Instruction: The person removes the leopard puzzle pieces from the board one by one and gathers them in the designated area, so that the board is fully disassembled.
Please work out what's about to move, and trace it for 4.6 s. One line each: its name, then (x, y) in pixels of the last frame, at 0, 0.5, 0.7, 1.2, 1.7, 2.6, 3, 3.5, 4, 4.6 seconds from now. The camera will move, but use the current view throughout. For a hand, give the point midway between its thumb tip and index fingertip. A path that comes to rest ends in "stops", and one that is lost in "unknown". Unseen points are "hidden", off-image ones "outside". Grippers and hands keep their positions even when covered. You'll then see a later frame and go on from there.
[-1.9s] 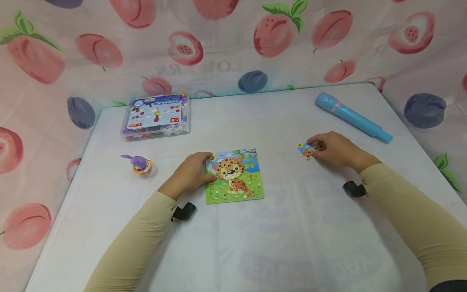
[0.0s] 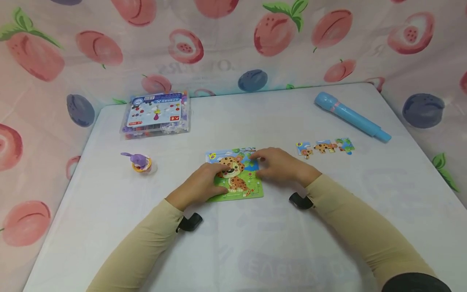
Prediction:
blue and green puzzle piece: (249, 170) (249, 170) (249, 170) (249, 170) (250, 170) (250, 169) (250, 167) (271, 161) (305, 156) (333, 157)
right hand: (254, 167) (252, 170) (252, 170) (250, 169) (250, 170) (250, 166) (253, 164) (276, 159) (311, 155) (338, 155)

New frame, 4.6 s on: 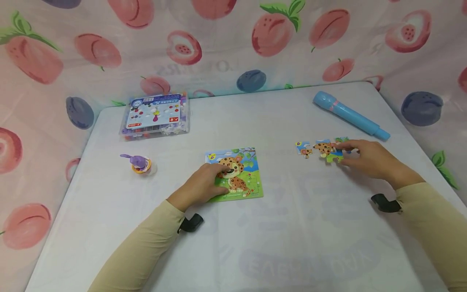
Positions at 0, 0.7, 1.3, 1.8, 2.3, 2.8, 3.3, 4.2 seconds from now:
blue and green puzzle piece: (332, 157) (348, 161) (350, 160) (350, 160) (351, 160) (351, 161) (351, 161) hidden
right hand: (337, 154) (354, 159) (357, 158) (358, 158) (357, 158) (357, 159) (358, 160) (314, 150)

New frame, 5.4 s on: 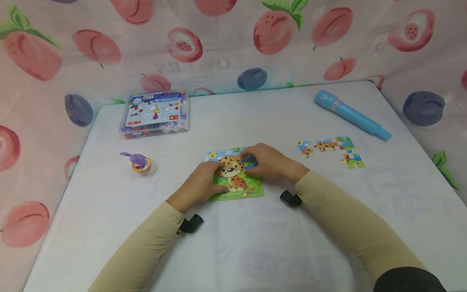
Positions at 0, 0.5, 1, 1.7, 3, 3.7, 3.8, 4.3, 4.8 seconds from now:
right hand: (244, 166) (238, 171) stops

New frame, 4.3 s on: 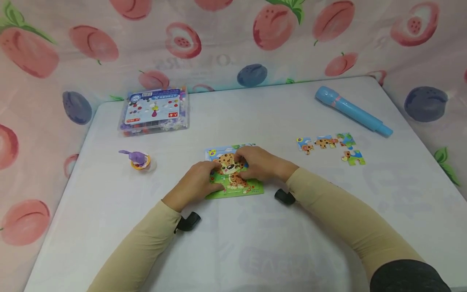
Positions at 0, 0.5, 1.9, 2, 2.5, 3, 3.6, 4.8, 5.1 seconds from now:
leopard face puzzle piece: (232, 168) (231, 166) (283, 156) (291, 157) (319, 158) (331, 157) (333, 157) stops
right hand: (238, 168) (237, 167) (291, 155) (298, 156) (326, 157) (337, 156) stops

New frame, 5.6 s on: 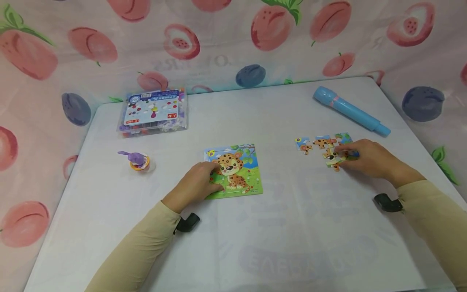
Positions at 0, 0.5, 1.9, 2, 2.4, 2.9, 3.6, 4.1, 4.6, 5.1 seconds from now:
puzzle piece with leopard cheek and purple flower: hidden hidden (216, 170) (216, 170) (216, 170) (216, 170) (215, 169) (216, 169) (216, 167) (226, 162)
left hand: (224, 181) (223, 179) (214, 170) stops
right hand: (337, 157) (316, 151) (231, 168) (229, 169) (227, 171) (225, 168) (224, 167) (221, 169) (220, 168) (229, 161)

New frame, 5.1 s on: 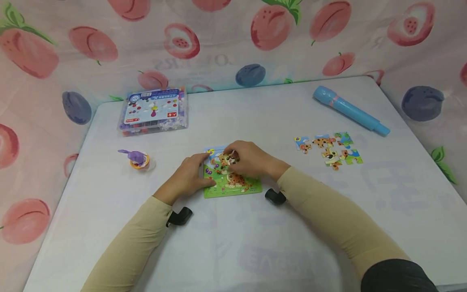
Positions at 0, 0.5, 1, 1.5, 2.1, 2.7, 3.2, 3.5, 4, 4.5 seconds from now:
puzzle piece with leopard cheek and purple flower: (225, 161) (251, 153) (285, 154) (302, 156) (310, 161) (311, 161) (310, 159) (310, 159) (306, 160) hidden
right hand: (228, 160) (255, 152) (289, 152) (307, 154) (314, 160) (314, 159) (313, 159) (314, 158) (307, 155) (286, 158)

